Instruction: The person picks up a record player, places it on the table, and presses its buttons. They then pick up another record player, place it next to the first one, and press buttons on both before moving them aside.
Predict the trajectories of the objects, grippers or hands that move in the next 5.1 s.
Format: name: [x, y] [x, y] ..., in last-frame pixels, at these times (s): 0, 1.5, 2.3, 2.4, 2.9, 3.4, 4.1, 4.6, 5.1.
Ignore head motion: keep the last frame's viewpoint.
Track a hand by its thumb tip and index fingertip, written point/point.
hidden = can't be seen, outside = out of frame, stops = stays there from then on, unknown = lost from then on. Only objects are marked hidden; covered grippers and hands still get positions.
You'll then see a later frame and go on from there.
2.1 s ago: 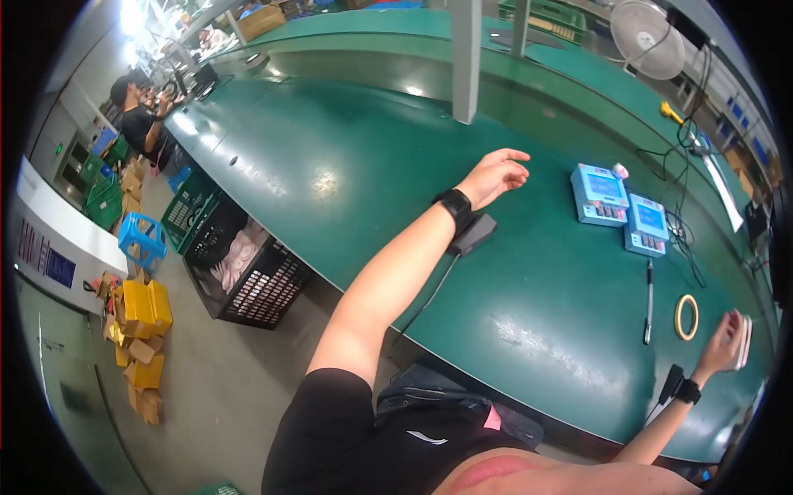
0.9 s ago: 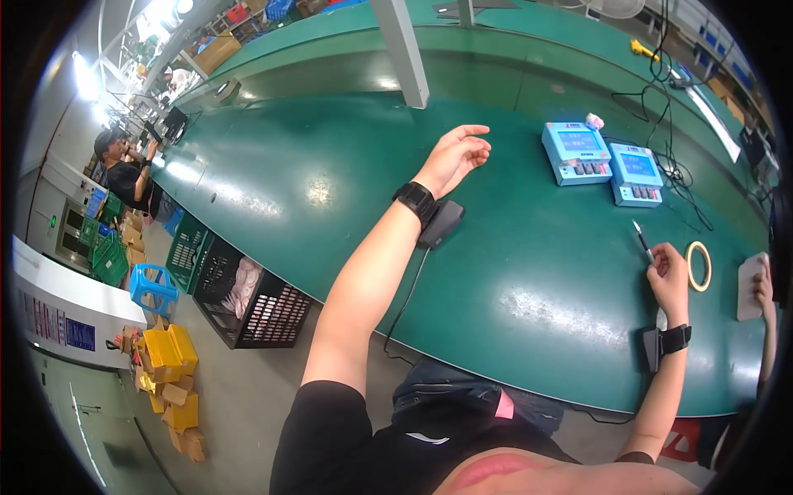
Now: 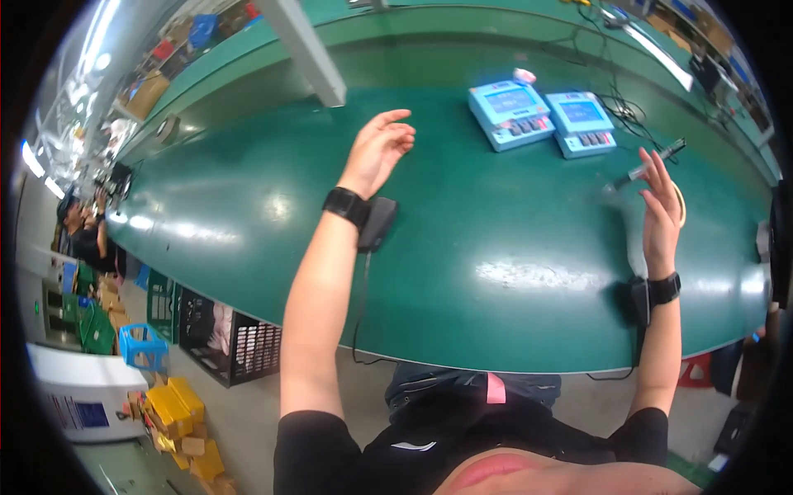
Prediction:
clear pen with black grip: [647, 167] [687, 176] [659, 180] [657, 182] [652, 182] [654, 181] [682, 221] [676, 212] [688, 220]
left hand: [400, 128]/[409, 114] [388, 127]/[398, 112] [390, 124]/[398, 109] [391, 123]/[400, 109] [386, 122]/[396, 109] [384, 121]/[393, 108] [380, 122]/[389, 107] [370, 125]/[380, 109] [379, 122]/[388, 107]
right hand: [650, 184]/[652, 153] [693, 198]/[671, 149] [672, 185]/[662, 168] [671, 188]/[662, 172] [682, 194]/[677, 162] [661, 171]/[673, 155] [660, 171]/[661, 185] [677, 173]/[658, 178] [669, 187]/[673, 178]

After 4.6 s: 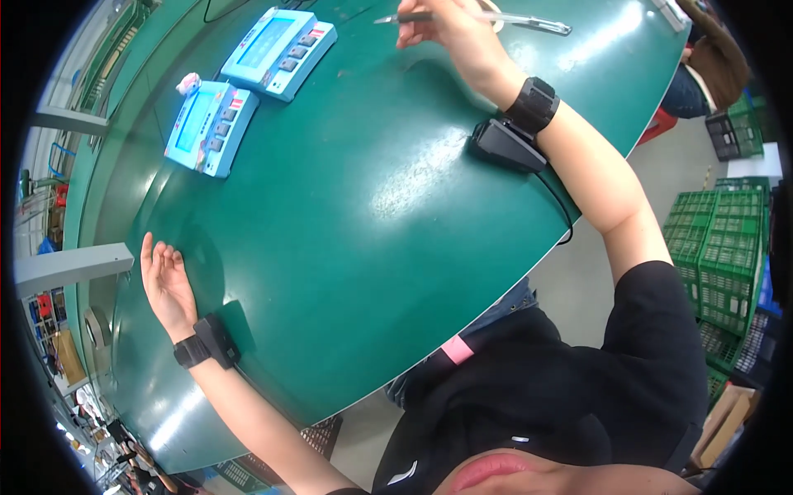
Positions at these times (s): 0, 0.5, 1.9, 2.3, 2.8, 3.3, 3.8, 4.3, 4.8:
clear pen with black grip: [475, 17] [506, 12] [490, 19] [484, 17] [486, 19] [506, 19] [499, 10] [499, 13] [494, 16]
yellow tape roll: [486, 15] [462, 15] [466, 17] [465, 18] [467, 21] [481, 15] [484, 10] [480, 13] [474, 17]
left hand: [152, 258]/[149, 232] [153, 249]/[151, 225] [155, 251]/[154, 227] [154, 252]/[153, 228] [162, 251]/[156, 225] [166, 237]/[161, 215] [166, 233]/[163, 212] [166, 233]/[163, 213] [166, 239]/[161, 218]
right hand: outside/[418, 3] outside [446, 13]/outside [450, 10]/outside [454, 17]/outside [470, 7]/outside [469, 2]/outside [465, 5]/outside [460, 9]/outside

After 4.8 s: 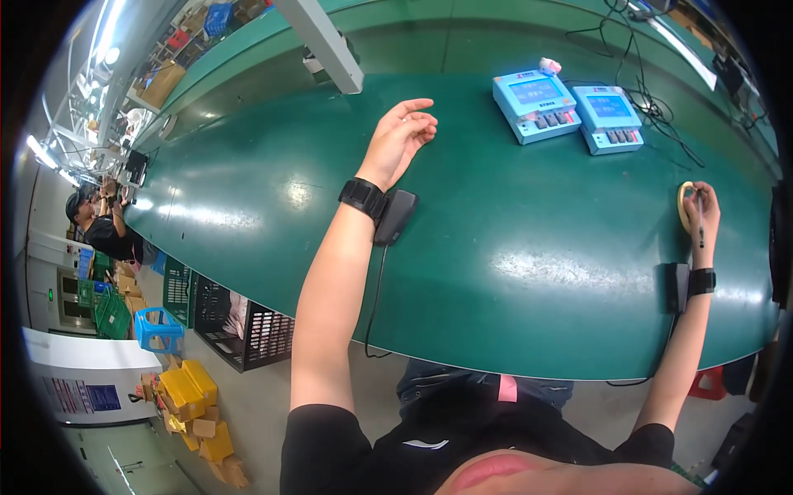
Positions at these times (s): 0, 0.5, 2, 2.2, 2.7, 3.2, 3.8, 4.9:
clear pen with black grip: [700, 220] [699, 220] [680, 216] [683, 217] [682, 206] [683, 214] [710, 216] [695, 213]
yellow tape roll: [686, 207] [686, 207] [676, 196] [681, 197] [679, 191] [679, 195] [666, 205] [662, 205]
white mini record player with black disc: [315, 63] [315, 63] [390, 18] [457, 77] [531, 207] [533, 209] [526, 203] [514, 207]
left hand: [423, 117]/[430, 102] [424, 119]/[431, 103] [379, 22]/[350, 21] [423, 98]/[411, 50] [467, 216]/[494, 158] [525, 244]/[521, 141] [524, 241]/[519, 140] [468, 138]/[474, 114]
right hand: [689, 198]/[692, 186] [687, 199]/[691, 185] [674, 194]/[682, 182] [679, 197]/[686, 187] [677, 191]/[684, 180] [675, 192]/[683, 181] [699, 180]/[687, 170] [676, 190]/[672, 192]

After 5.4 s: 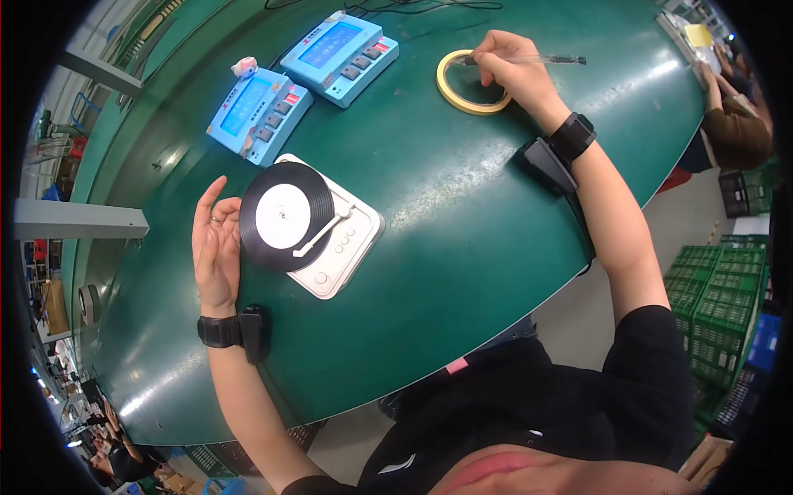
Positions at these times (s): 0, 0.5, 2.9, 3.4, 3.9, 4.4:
yellow tape roll: [473, 82] [473, 81] [483, 79] [474, 83] [496, 72] [505, 74]
white mini record player with black disc: [310, 228] [310, 228] [325, 203] stops
right hand: [476, 56]/[474, 61] [477, 56]/[478, 61] [480, 54]/[485, 44] [481, 54]/[485, 44] [503, 47]/[500, 36] [513, 50]/[506, 36]

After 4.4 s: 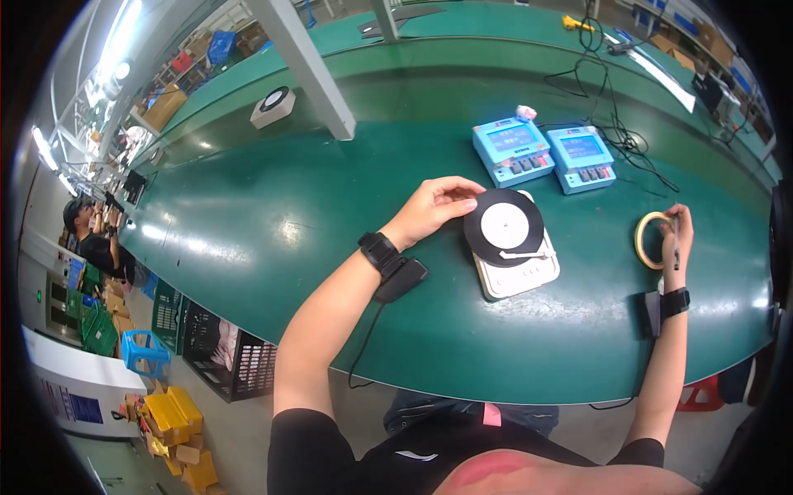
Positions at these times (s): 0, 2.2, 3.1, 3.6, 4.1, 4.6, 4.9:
clear pen with black grip: [677, 239] [646, 226] stops
yellow tape roll: [654, 240] [659, 225] [651, 228] [661, 227] stops
white mini record player with black disc: [511, 243] [516, 239] [515, 236] [519, 240] [502, 245] [494, 251] [493, 260]
white mini record player with black disc: [273, 108] [273, 108] [273, 108] [273, 108] [273, 108] [273, 108] [456, 82]
left hand: [475, 202]/[484, 191] [479, 225]/[491, 192] [482, 223]/[491, 189] [485, 263]/[505, 187] [475, 266]/[493, 186] [418, 119]/[410, 80] [431, 96]/[426, 55]
right hand: [667, 226]/[669, 213] [664, 224]/[663, 210] [652, 216]/[650, 203] [540, 258]/[548, 200] [535, 271]/[534, 208] [529, 280]/[525, 218] [528, 285]/[523, 227]

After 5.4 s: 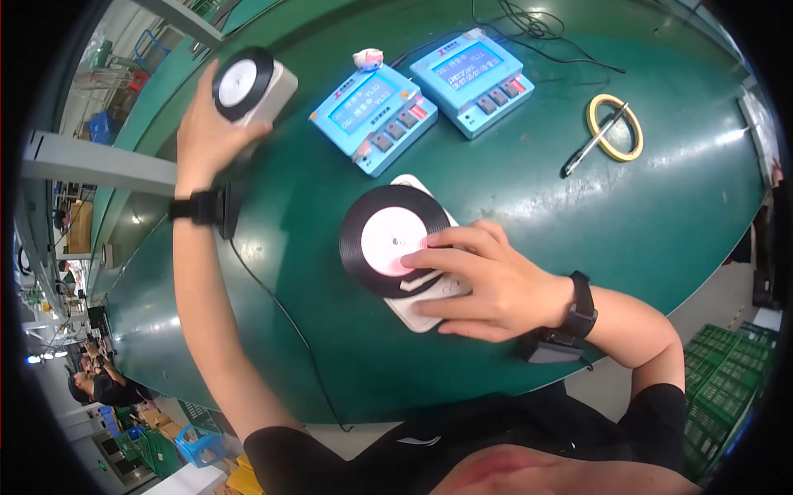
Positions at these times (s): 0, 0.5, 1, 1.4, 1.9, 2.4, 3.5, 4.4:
white mini record player with black disc: [406, 254] [411, 255] [446, 254] [502, 217] [532, 187] [627, 99] [700, 97] [700, 97]
white mini record player with black disc: [253, 92] [290, 198] [305, 199] [335, 194] [369, 197] [388, 201] [380, 211] [473, 192]
left hand: [261, 129]/[221, 63] [297, 248]/[233, 205] [305, 284]/[281, 205] [325, 285]/[298, 199] [348, 290]/[314, 204] [371, 299]/[336, 207] [358, 316]/[329, 209] [387, 302]/[382, 216]
right hand: [454, 315]/[423, 303] [436, 307]/[431, 302] [466, 313]/[459, 301] [530, 249]/[526, 217] [591, 203]/[579, 166] [676, 106]/[661, 91] [655, 95]/[658, 97] [485, 321]/[461, 222]

